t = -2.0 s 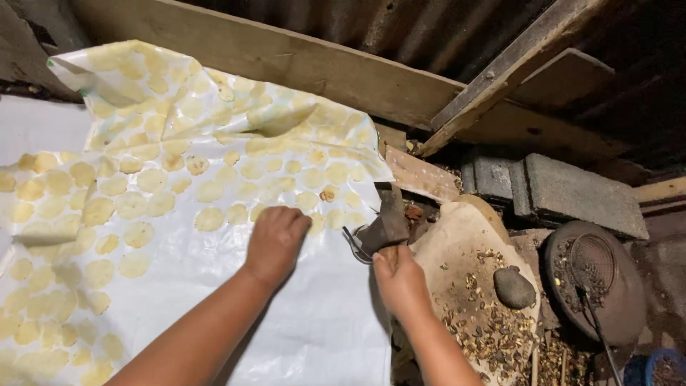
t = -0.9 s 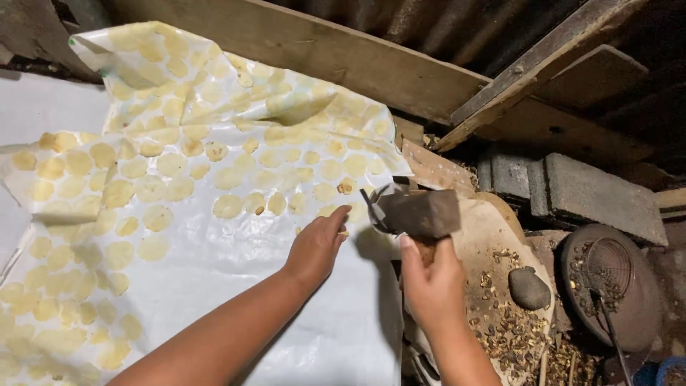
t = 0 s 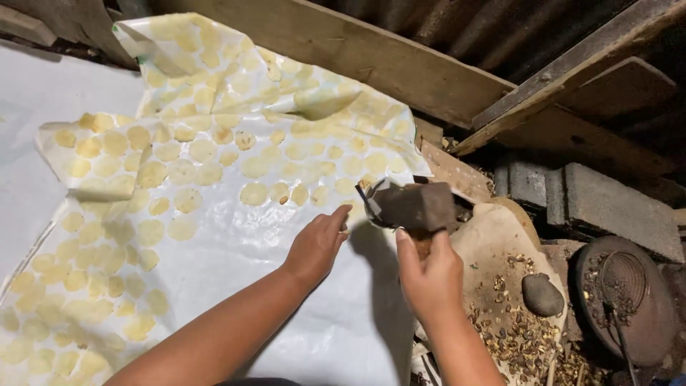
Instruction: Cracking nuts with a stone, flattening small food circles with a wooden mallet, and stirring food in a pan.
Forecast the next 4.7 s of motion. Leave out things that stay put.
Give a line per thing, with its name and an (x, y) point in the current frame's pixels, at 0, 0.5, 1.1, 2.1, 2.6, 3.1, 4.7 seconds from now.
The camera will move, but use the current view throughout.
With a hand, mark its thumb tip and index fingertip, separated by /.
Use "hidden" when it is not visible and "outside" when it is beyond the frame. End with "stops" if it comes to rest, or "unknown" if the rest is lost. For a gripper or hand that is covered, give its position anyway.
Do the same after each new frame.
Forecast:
mallet with dark head and wooden handle: (416, 212) (370, 217) (403, 211) (349, 239) (349, 239) (349, 239) hidden
left hand: (346, 236)/(348, 207) (291, 213)/(294, 203) (323, 224)/(325, 191) (289, 225)/(296, 209) (307, 189)/(315, 177) (326, 248)/(325, 254) outside
right hand: (404, 239)/(413, 241) (368, 242)/(378, 246) (374, 240)/(380, 228) (422, 358)/(433, 346) outside outside outside

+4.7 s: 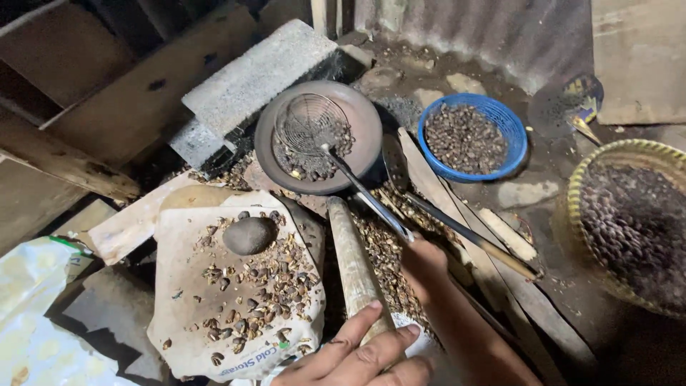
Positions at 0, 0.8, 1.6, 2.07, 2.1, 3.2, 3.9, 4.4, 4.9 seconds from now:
bamboo blowing tube: (358, 279) (363, 277) (367, 269) (376, 271) (376, 271) (384, 272) (381, 266) stops
wire mesh skimmer: (334, 159) (334, 159) (334, 159) (334, 159) (334, 159) (334, 159) (334, 159) (336, 151) (362, 147)
long pale kindling stick: (387, 276) (387, 276) (387, 256) hidden hidden (394, 252) (420, 262) stops
thin kindling stick: (424, 245) (424, 245) (424, 245) (411, 222) (410, 223) (434, 245) stops
left hand: (411, 367)/(423, 358) (401, 376)/(416, 362) (400, 373)/(422, 360) (417, 367)/(425, 367) (418, 367)/(426, 367) (421, 350)/(428, 359) (415, 349)/(426, 353) (433, 356)/(436, 358) (435, 353)/(434, 357)
right hand: (409, 251)/(405, 258) (436, 286)/(457, 293) (407, 292)/(406, 271) (420, 266)/(420, 267) (419, 260)/(422, 276) (408, 296)/(407, 264) (432, 213)/(409, 221) (389, 194)/(382, 180) (420, 205)/(410, 183)

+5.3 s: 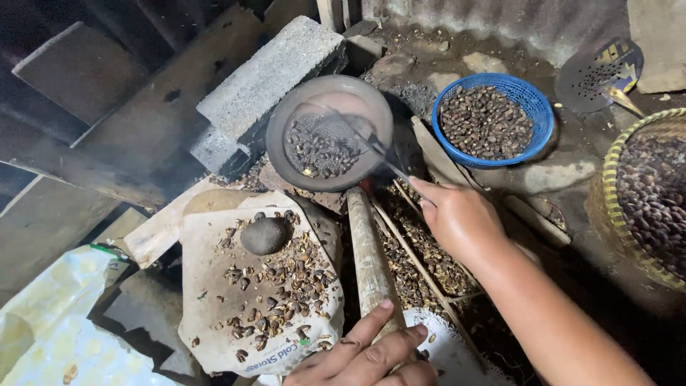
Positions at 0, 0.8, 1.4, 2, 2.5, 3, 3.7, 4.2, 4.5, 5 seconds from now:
bamboo blowing tube: (372, 268) (375, 264) (372, 272) (371, 272) (395, 367) (400, 371) (411, 361) (419, 299) stops
wire mesh skimmer: (367, 143) (385, 138) (371, 158) (384, 127) (468, 156) (508, 137) stops
perforated ladle with wooden handle: (454, 208) (454, 208) (454, 208) (454, 208) (454, 208) (454, 208) (454, 208) (454, 208) (454, 208) (418, 153)
long pale kindling stick: (415, 261) (415, 261) (415, 261) (415, 261) (415, 261) (403, 247) stops
left hand: (423, 358)/(425, 367) (422, 357)/(425, 363) (420, 372)/(426, 370) (399, 370)/(406, 369) (358, 350)/(359, 339) (355, 349)/(357, 351) (363, 331)/(370, 345) unknown
right hand: (431, 207)/(418, 182) (435, 203)/(427, 176) (437, 239)/(424, 205) (428, 191)/(419, 165) (490, 222)/(493, 191) (421, 270)/(422, 254) (425, 271)/(415, 249) (494, 244)/(503, 225) (503, 247)/(506, 236) (454, 262)/(460, 223)

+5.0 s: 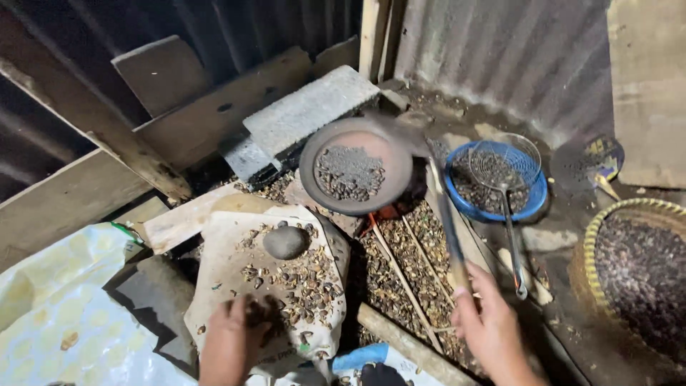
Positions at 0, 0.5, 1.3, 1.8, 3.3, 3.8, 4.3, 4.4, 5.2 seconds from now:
perforated ladle with wooden handle: (439, 193) (382, 179) (377, 201) (394, 159) (373, 201) (383, 186) (382, 193) (380, 196) (386, 197)
left hand: (265, 329)/(252, 299) (327, 329)/(332, 311) (253, 288)/(246, 272) (246, 289)/(236, 271) (248, 292)/(237, 276) (247, 292)/(237, 277) (248, 292)/(237, 276) (247, 292)/(237, 276) (249, 252)/(246, 236)
right hand: (458, 292)/(464, 259) (432, 239)/(420, 208) (435, 236)/(423, 229) (436, 230)/(436, 209) (427, 231)/(418, 224) (437, 220)/(428, 217) (433, 229)/(426, 219) (433, 229)/(427, 221) (443, 235)/(434, 222)

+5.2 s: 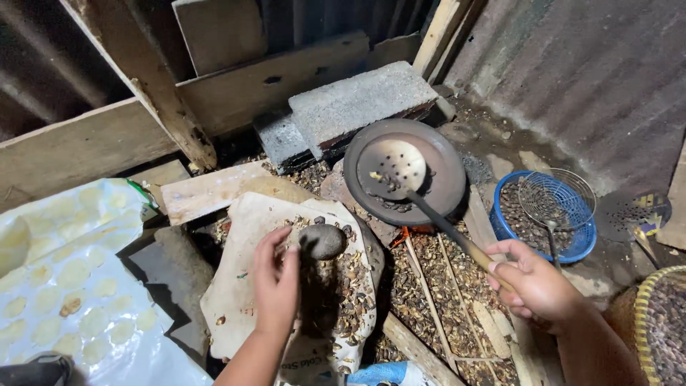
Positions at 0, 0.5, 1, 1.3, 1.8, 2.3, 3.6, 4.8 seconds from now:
perforated ladle with wooden handle: (433, 214) (407, 217) (410, 207) stops
round grey stone: (322, 241) (322, 241) (300, 245) (300, 298) (328, 273) (291, 277) (262, 283) (253, 286)
handful of roasted nuts: (386, 180) (302, 236) hidden hidden hidden hidden hidden hidden
left hand: (293, 251)/(290, 233) (285, 221)/(300, 219) (227, 288)/(240, 280) (273, 286)/(280, 281) (286, 298)/(283, 289) (278, 298)/(276, 293) (264, 308)/(257, 298) (243, 320)/(242, 299)
right hand: (497, 269)/(485, 253) (496, 299)/(485, 275) (320, 262)/(298, 229) (313, 313)/(296, 290) (334, 280)/(337, 256) (300, 288)/(293, 261) (268, 294)/(266, 265) (253, 300)/(261, 270)

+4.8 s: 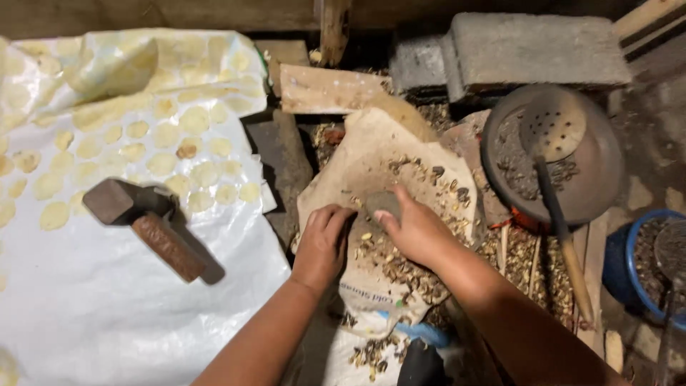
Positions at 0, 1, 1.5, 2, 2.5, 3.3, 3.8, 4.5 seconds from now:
round grey stone: (382, 207) (380, 230) (381, 207) (415, 206) (388, 207) (411, 208) (420, 216) (420, 216)
left hand: (347, 230)/(356, 211) (362, 227)/(356, 223) (341, 238)/(344, 228) (367, 226)/(365, 219) (355, 216)/(364, 205) (362, 235)/(361, 222) (379, 347)/(373, 339) (358, 340)/(363, 330)
right hand: (375, 220)/(386, 194) (383, 248)/(380, 221) (378, 222)/(385, 192) (412, 220)/(420, 194) (393, 221)/(399, 191) (406, 233)/(406, 203) (461, 251)/(459, 244) (380, 384)/(376, 380)

